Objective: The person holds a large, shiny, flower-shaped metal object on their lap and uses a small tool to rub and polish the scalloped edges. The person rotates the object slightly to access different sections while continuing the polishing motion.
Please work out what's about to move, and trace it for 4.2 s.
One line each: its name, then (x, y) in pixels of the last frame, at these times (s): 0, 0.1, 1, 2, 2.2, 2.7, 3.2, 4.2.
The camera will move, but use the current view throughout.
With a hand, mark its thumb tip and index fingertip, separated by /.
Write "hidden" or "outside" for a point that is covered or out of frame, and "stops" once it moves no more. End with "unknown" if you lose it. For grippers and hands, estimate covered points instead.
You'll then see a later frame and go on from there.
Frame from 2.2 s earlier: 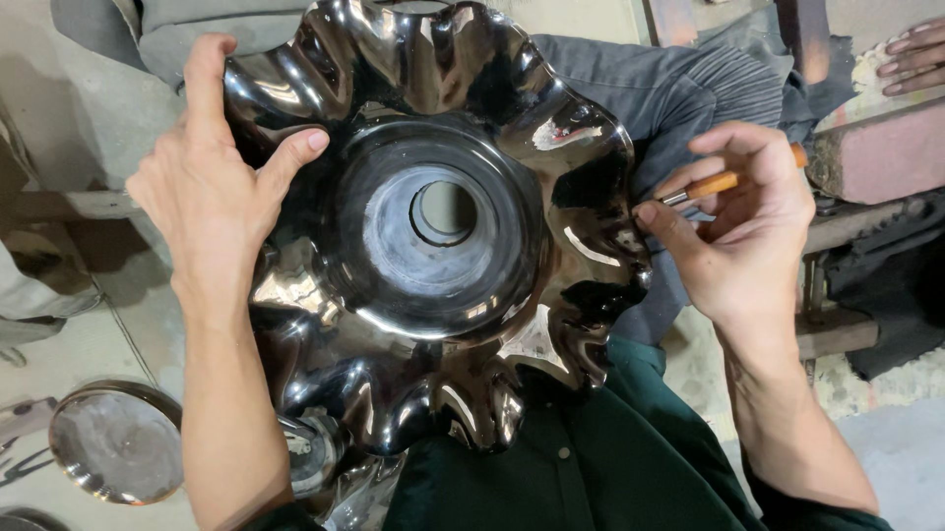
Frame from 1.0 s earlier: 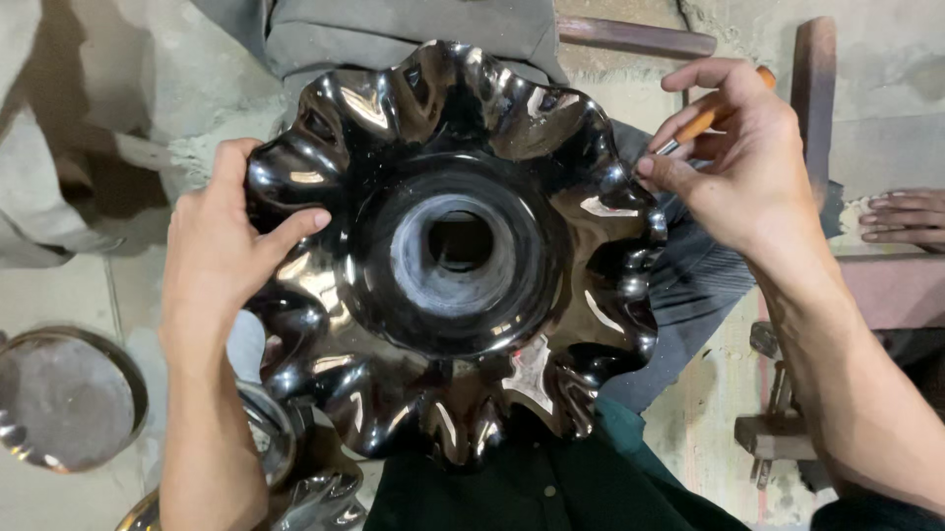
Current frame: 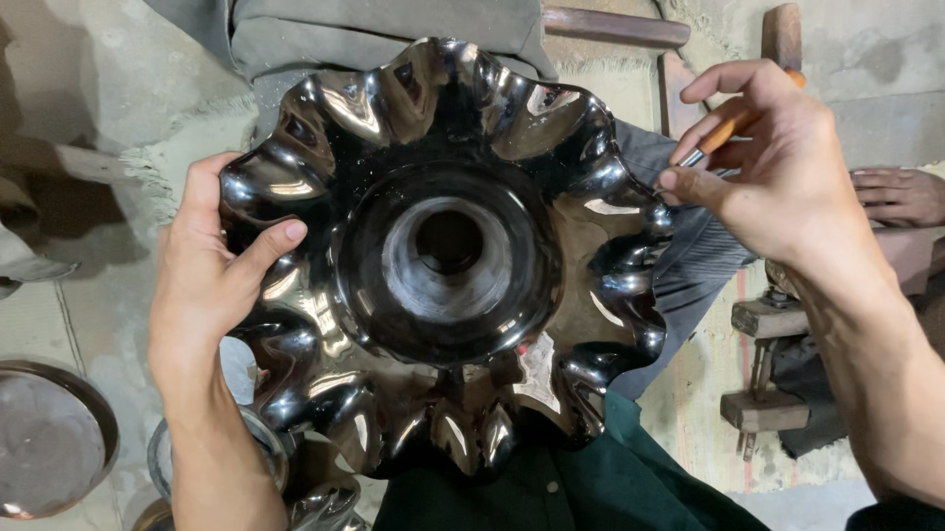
shiny flower-shaped metal vase: (446, 257) (446, 258) (477, 269) (504, 275) (506, 273) (508, 277) stops
small orange-handled tool: (727, 131) (735, 136) (793, 214) (792, 276) (792, 281) (783, 296) (784, 300) (766, 161)
left hand: (300, 227)/(253, 167) (300, 225)/(252, 164) (333, 238)/(288, 181) (365, 251)/(326, 194) (367, 249)/(330, 194) (372, 254)/(333, 201) (379, 259)/(341, 211) (375, 344)/(335, 336)
right hand: (670, 175)/(692, 99) (677, 180)/(702, 106) (720, 222)/(796, 184) (734, 262)/(809, 265) (733, 267)/(805, 272) (727, 279)/(793, 288) (718, 289)/(785, 280) (705, 182)/(752, 127)

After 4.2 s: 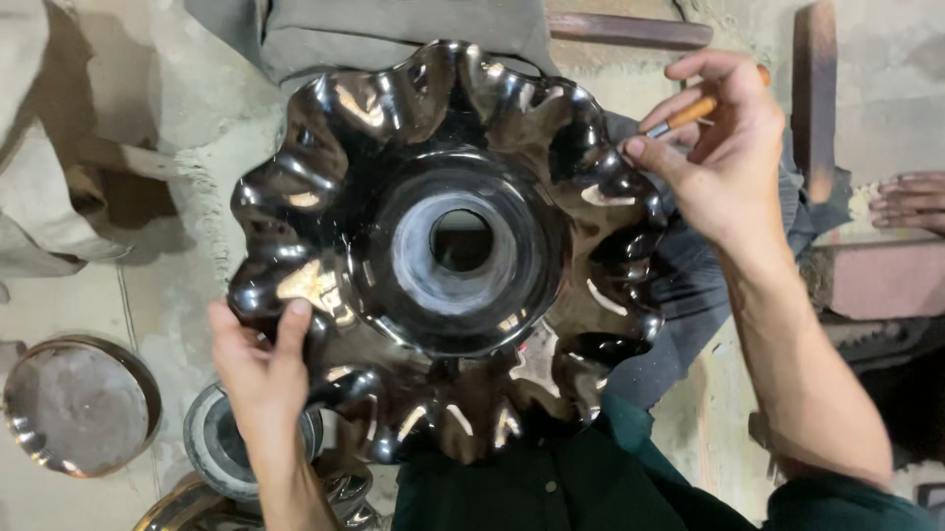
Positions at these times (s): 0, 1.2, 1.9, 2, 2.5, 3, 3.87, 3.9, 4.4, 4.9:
shiny flower-shaped metal vase: (450, 251) (430, 236) (432, 244) (432, 245) (440, 251) stops
small orange-handled tool: (694, 112) (665, 72) (715, 113) (722, 125) (745, 187) (736, 238) (723, 258) (723, 259) (717, 258) (711, 248)
left hand: (304, 300)/(267, 290) (275, 212)/(236, 213) (278, 217)/(234, 227) (279, 219)/(236, 226) (287, 225)/(237, 236) (287, 228)/(246, 234) (285, 231)/(245, 236) (285, 232)/(246, 236) (282, 233)/(236, 247) (278, 241)/(230, 256)
right hand: (635, 140)/(674, 74) (614, 125)/(627, 38) (646, 156)/(677, 72) (650, 159)/(693, 84) (670, 193)/(741, 159) (678, 224)/(752, 222) (658, 246)/(730, 242) (657, 247)/(729, 241) (647, 259)/(711, 231) (646, 254)/(703, 207)

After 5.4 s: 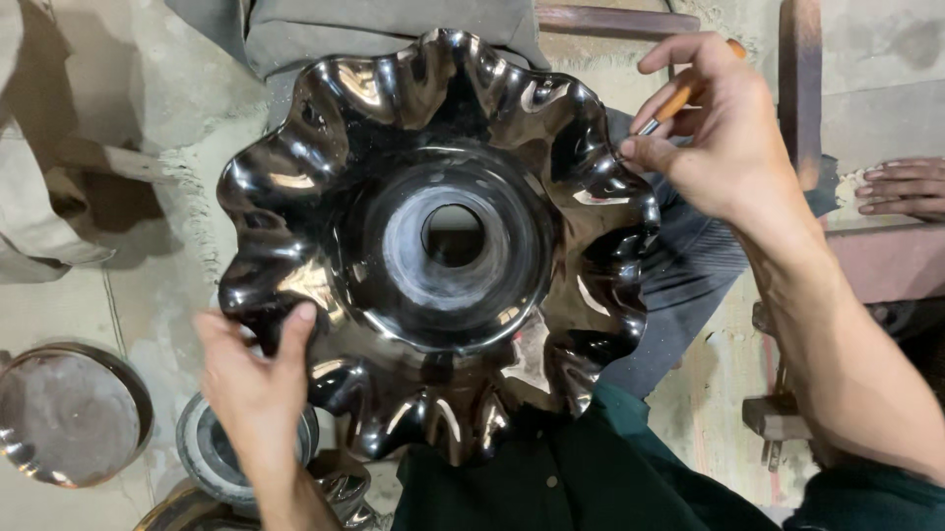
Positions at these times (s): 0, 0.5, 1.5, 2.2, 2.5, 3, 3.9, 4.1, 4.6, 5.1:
shiny flower-shaped metal vase: (443, 246) (446, 245) (444, 248) (452, 250) (455, 250) (464, 252) (464, 256) (464, 254) stops
small orange-handled tool: (679, 100) (689, 110) (740, 154) (756, 229) (756, 245) (748, 272) (732, 161) (733, 163) (730, 167) (724, 161)
left hand: (310, 309)/(248, 308) (304, 202)/(260, 176) (301, 201)/(262, 182) (309, 206)/(272, 177) (312, 207)/(278, 185) (322, 210)/(290, 182) (311, 271)/(284, 258) (311, 273)/(283, 255) (303, 267)/(276, 251) (306, 260)/(213, 211)
right hand: (630, 143)/(649, 67) (645, 158)/(656, 79) (671, 185)/(717, 112) (688, 222)/(765, 205) (690, 233)/(767, 228) (687, 260)/(761, 263) (667, 162)/(737, 144) (669, 165)/(738, 147) (663, 169)/(732, 147) (654, 172)/(718, 140)

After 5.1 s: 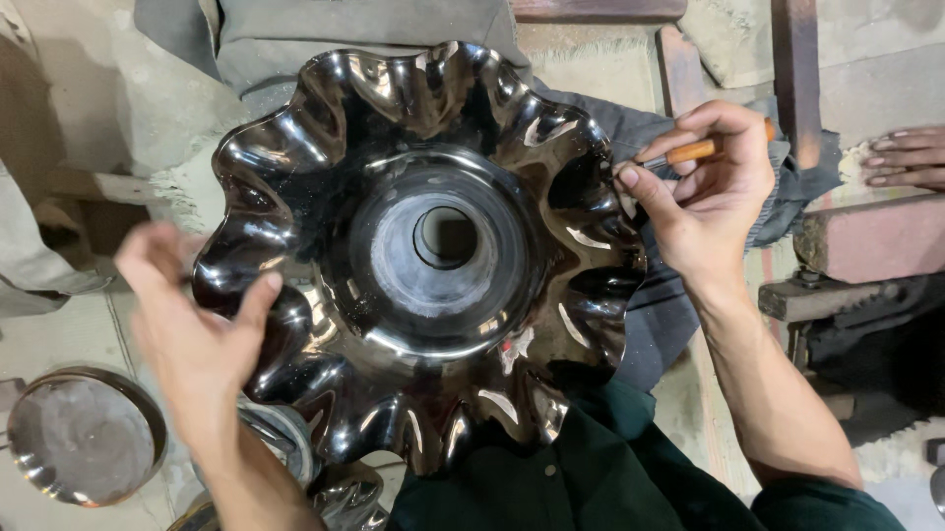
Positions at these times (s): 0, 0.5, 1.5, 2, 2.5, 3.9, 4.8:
shiny flower-shaped metal vase: (431, 255) (417, 255) (410, 259) (414, 264) (421, 266) (428, 268) (435, 268)
small orange-handled tool: (694, 150) (679, 159) (671, 175) (694, 207) (714, 258) (714, 281) (679, 151)
left hand: (273, 278)/(170, 237) (272, 216)/(206, 174) (266, 216)/(205, 178) (267, 222)/(207, 186) (274, 226)/(215, 191) (275, 250)/(227, 224) (308, 284)/(222, 225)
right hand: (624, 165)/(686, 129) (613, 173)/(669, 137) (614, 205)/(638, 140) (631, 236)/(664, 172) (644, 259)/(710, 232) (654, 271)/(714, 276) (621, 162)/(680, 136)

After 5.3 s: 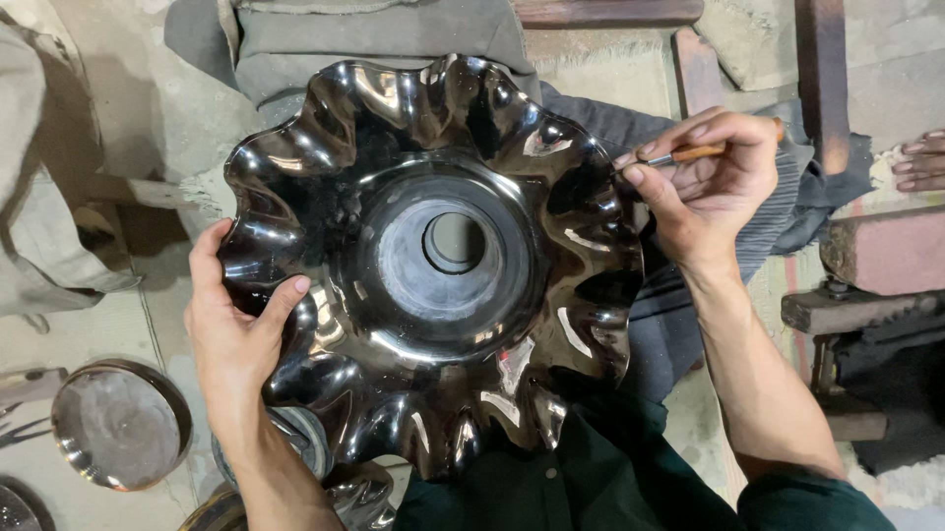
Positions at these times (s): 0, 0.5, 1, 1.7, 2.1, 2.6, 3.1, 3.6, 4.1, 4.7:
shiny flower-shaped metal vase: (440, 263) (432, 259) (412, 260) (403, 266) (403, 269) (412, 274) (425, 273) (436, 277) (441, 275) (441, 266)
small orange-handled tool: (697, 152) (690, 157) (674, 163) (664, 182) (677, 206) (704, 250) (719, 296) (724, 305) (701, 149) (719, 165)
left hand: (307, 281)/(228, 223) (301, 279)/(221, 220) (281, 278)/(196, 220) (269, 282)/(186, 228) (269, 283)/(189, 229) (278, 286)/(200, 234) (293, 286)/(216, 236) (303, 299)/(227, 250) (333, 356)/(246, 340) (295, 275)/(250, 248)
right hand: (633, 164)/(698, 138) (626, 169)/(688, 145) (608, 182)/(666, 140) (606, 212)/(632, 150) (618, 232)/(649, 172) (633, 253)/(694, 226) (657, 285)/(721, 285) (662, 291)/(726, 296) (640, 168)/(695, 138) (649, 173)/(715, 151)

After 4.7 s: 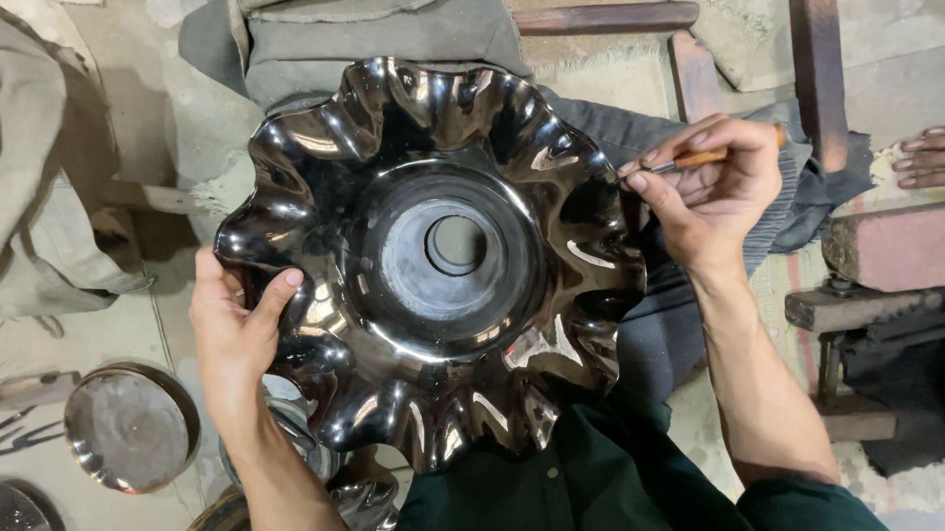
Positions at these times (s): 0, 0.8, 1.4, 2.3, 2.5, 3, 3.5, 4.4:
shiny flower-shaped metal vase: (439, 263) (435, 258) (423, 258) (406, 263) (411, 263) (422, 264) (434, 271) (442, 276)
small orange-handled tool: (701, 158) (694, 183) (675, 185) (669, 231) (679, 239) (705, 279) (719, 316) (695, 152)
left hand: (297, 271)/(254, 244) (294, 269)/(250, 255) (287, 265)/(237, 278) (272, 269)/(222, 280) (278, 268)/(226, 283) (286, 269)/(238, 285) (295, 277)/(251, 287) (311, 304)/(172, 263)
right hand: (635, 168)/(697, 145) (633, 191)/(693, 167) (615, 206)/(656, 161) (611, 250)/(647, 196) (615, 252)/(658, 203) (639, 278)/(701, 256) (660, 303)/(721, 302) (632, 172)/(686, 138)

